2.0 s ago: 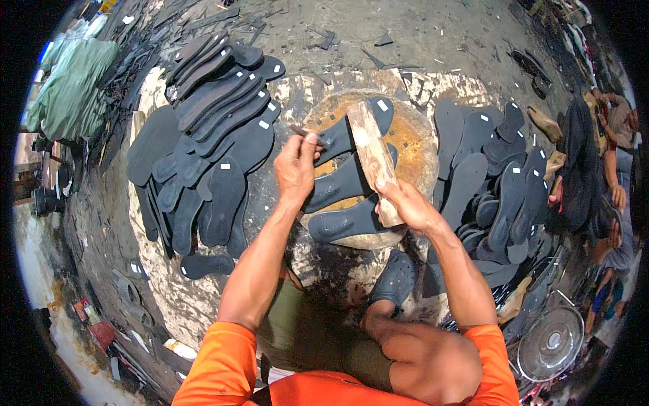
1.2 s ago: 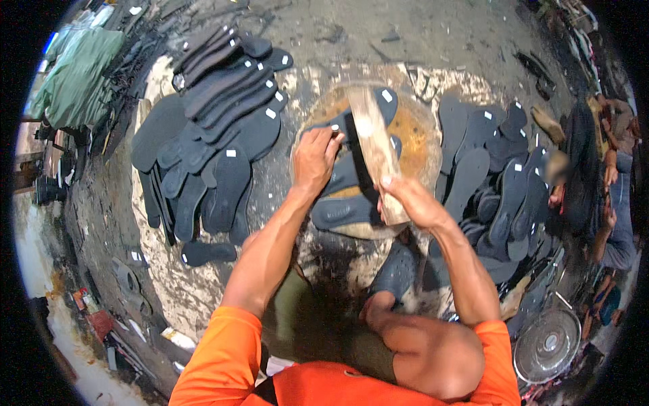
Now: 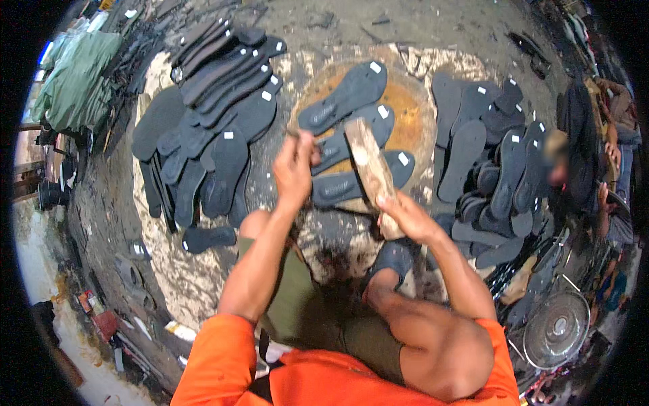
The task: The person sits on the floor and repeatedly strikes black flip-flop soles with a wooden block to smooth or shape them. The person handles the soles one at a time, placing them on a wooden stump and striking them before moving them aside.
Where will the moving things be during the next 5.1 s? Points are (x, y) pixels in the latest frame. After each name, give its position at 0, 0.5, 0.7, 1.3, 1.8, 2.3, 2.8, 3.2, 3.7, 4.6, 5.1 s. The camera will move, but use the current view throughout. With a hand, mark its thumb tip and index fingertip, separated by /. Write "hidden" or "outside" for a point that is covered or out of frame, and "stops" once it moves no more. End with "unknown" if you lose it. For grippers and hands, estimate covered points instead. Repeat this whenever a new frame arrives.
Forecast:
wooden block: (373, 176) (382, 169) (433, 117) (378, 191) (389, 177) (426, 160) (403, 189) (400, 198) (496, 278) (439, 167) (398, 139)
metal hole punch: (301, 136) (321, 153) (312, 164) (300, 180) (334, 182) (337, 157) (355, 171) (342, 176) (374, 189) hidden hidden
black flip-flop sole: (345, 98) (345, 98) (345, 98) (345, 98) (345, 98) (345, 98) (345, 98) (345, 98) (345, 98) (345, 98) (371, 89)
black flip-flop sole: (340, 145) (340, 145) (340, 145) (340, 145) (340, 145) (340, 145) (340, 145) (340, 145) (340, 145) (357, 128) (357, 85)
black flip-flop sole: (352, 184) (352, 184) (352, 184) (352, 184) (352, 184) (352, 184) (352, 184) (352, 184) (352, 184) (363, 144) (333, 82)
left hand: (297, 142)/(304, 144) (327, 161)/(324, 156) (320, 169)/(317, 163) (288, 174)/(294, 176) (343, 180)/(345, 180) (343, 163)/(341, 161) (351, 171)/(346, 162) (351, 181)/(350, 177) (362, 197)/(364, 189) (341, 180)/(344, 151) (331, 126)/(324, 90)
right hand: (379, 203)/(374, 205) (389, 194)/(381, 201) (432, 170)/(412, 161) (375, 214)/(367, 210) (385, 206)/(382, 198) (431, 192)/(414, 192) (406, 218)/(398, 225) (403, 219)/(397, 223) (428, 258)/(432, 221) (425, 197)/(426, 180) (391, 165)/(387, 163)

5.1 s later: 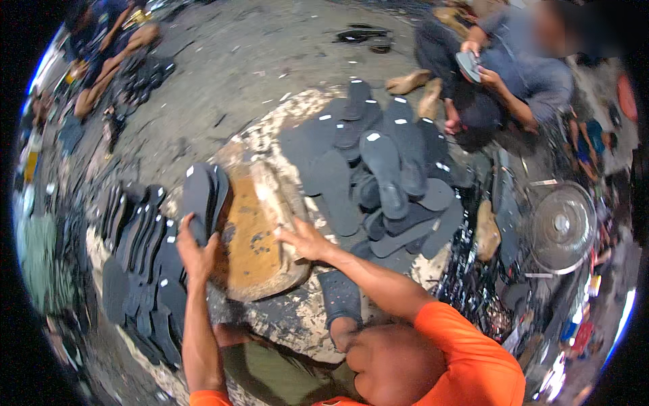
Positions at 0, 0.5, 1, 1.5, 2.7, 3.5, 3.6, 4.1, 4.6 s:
wooden block: (277, 208) (291, 203) (297, 203) (299, 206) (313, 211) (288, 216) (288, 216) (302, 215) (306, 228)
metal hole punch: hidden (297, 247) (302, 245) (305, 246) hidden (254, 241) (255, 242) (269, 234) (258, 224)
black flip-flop sole: hidden hidden (179, 258) (190, 250) (214, 203) stops
bunch of black soles: (142, 235) (142, 235) (142, 235) (169, 253) (175, 269) stops
left hand: (217, 234)/(196, 210) (192, 298)/(164, 289) (182, 282)/(162, 264) (164, 269)/(145, 255) (277, 274)/(266, 251) (256, 239)/(259, 236) (261, 240)/(266, 237) (277, 232)/(276, 226) (264, 224)/(264, 222)
right hand: (281, 233)/(283, 231) (295, 225)/(293, 220) (301, 222)/(299, 219) (305, 225)/(304, 222) (313, 242)/(316, 226) (289, 241)/(286, 234) (287, 244)/(287, 238) (305, 236)/(299, 232) (312, 249)/(313, 245)

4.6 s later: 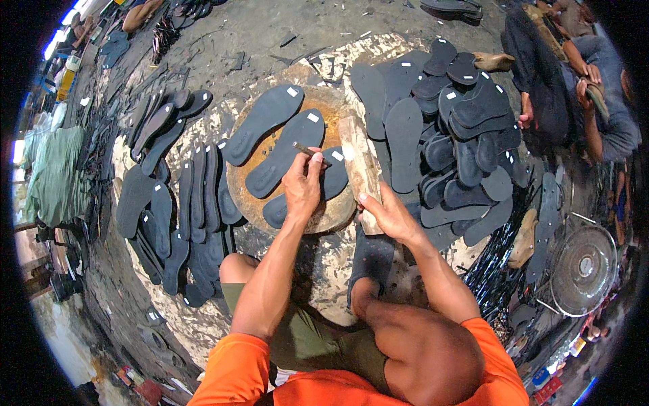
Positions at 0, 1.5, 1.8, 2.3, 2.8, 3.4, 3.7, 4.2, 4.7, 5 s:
wooden block: (361, 171) (363, 173) (381, 67) (346, 144) (337, 154) (293, 103) (317, 118) (304, 111) (297, 115) (373, 33)
metal hole punch: (309, 153) (284, 121) (286, 120) (308, 128) (259, 100) (240, 105) (230, 107) (281, 135) (234, 135) (242, 136)
left hand: (317, 155)/(316, 153) (295, 122)/(295, 123) (297, 125)/(295, 124) (304, 136)/(302, 132) (266, 100)/(268, 100) (282, 108)/(279, 101) (232, 104)/(240, 107) (281, 138)/(287, 137) (239, 133)/(246, 140) (247, 139)/(245, 137)
right hand: (363, 194)/(362, 190) (373, 192)/(367, 198) (404, 110)/(389, 109) (350, 177)/(351, 182) (345, 173)/(344, 182) (316, 125)/(322, 115) (321, 132)/(325, 147) (301, 132)/(298, 130) (301, 124)/(305, 143) (277, 92)/(280, 79)

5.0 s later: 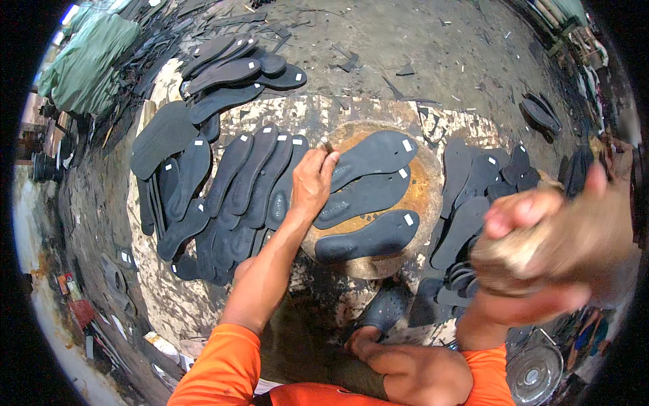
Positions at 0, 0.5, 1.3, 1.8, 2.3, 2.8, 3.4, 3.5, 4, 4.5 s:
wooden block: (563, 242) (377, 193) (356, 188) (391, 202) (537, 201) (383, 233) (386, 235) (404, 224) (383, 232) (406, 246)
metal hole punch: (328, 149) (312, 146) (314, 168) (315, 182) (323, 184) (290, 173) (331, 194) (331, 196) (341, 194) (328, 217)
left hand: (333, 156)/(329, 153) (315, 146)/(320, 145) (337, 177)/(335, 167) (321, 182)/(325, 182) (329, 194)/(326, 188) (311, 177)/(315, 175) (339, 203)/(337, 199) (339, 205)/(337, 201) (338, 202)/(334, 196) (332, 222)/(331, 221)
right hand: (480, 214)/(454, 168) (382, 210)/(373, 220) (371, 223)/(381, 218) (395, 221)/(378, 230) (519, 265)/(480, 209) (387, 257)/(378, 255) (389, 255)/(375, 256) (408, 253)/(390, 252) (383, 259)/(374, 261) (410, 275)/(395, 280)

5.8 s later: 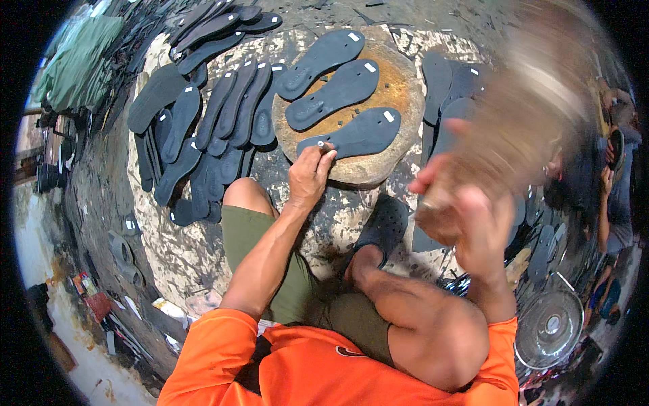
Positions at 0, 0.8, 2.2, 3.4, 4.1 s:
wooden block: (507, 127) (426, 139) (410, 113) (411, 117) (424, 138)
metal hole punch: (324, 147) hidden (378, 149) (377, 148) hidden
black flip-flop sole: (355, 136) (363, 139) (525, 171) stops
black flip-flop sole: hidden hidden (226, 88) (339, 61) (344, 61)
left hand: (332, 156)/(329, 150) (342, 166)/(350, 140) (236, 109)/(222, 99) (296, 101)/(303, 63) (362, 177)/(365, 148)
right hand: (442, 181)/(423, 160) (404, 172)/(418, 152) (397, 133)/(400, 124) (397, 132)/(400, 124) (405, 169)/(421, 151)

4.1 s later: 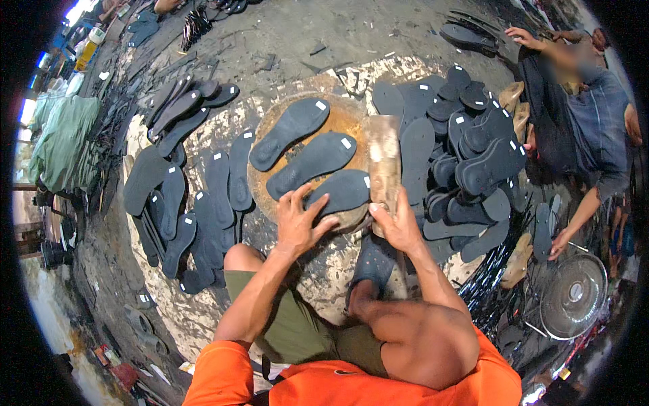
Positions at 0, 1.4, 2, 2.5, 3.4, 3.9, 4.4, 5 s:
wooden block: (384, 173) (381, 187) (380, 194) (382, 199) (365, 173) (453, 71) (345, 139) (318, 143)
metal hole punch: hidden (338, 169) (351, 182) (315, 136) (288, 105) (298, 111) (276, 115) (254, 141)
left hand: (338, 224)/(333, 198) (346, 173)/(343, 172) (349, 188)/(349, 183) (322, 139)/(320, 141) (293, 108)/(297, 114) (307, 115)/(304, 114) (281, 110)/(283, 120) (253, 137)/(258, 136)
right hand: (373, 207)/(386, 184) (381, 208)/(375, 206) (387, 225)/(385, 221) (389, 218)/(382, 222) (370, 192)/(365, 200) (371, 116)/(367, 95) (351, 146)/(346, 156) (323, 157)/(326, 161)

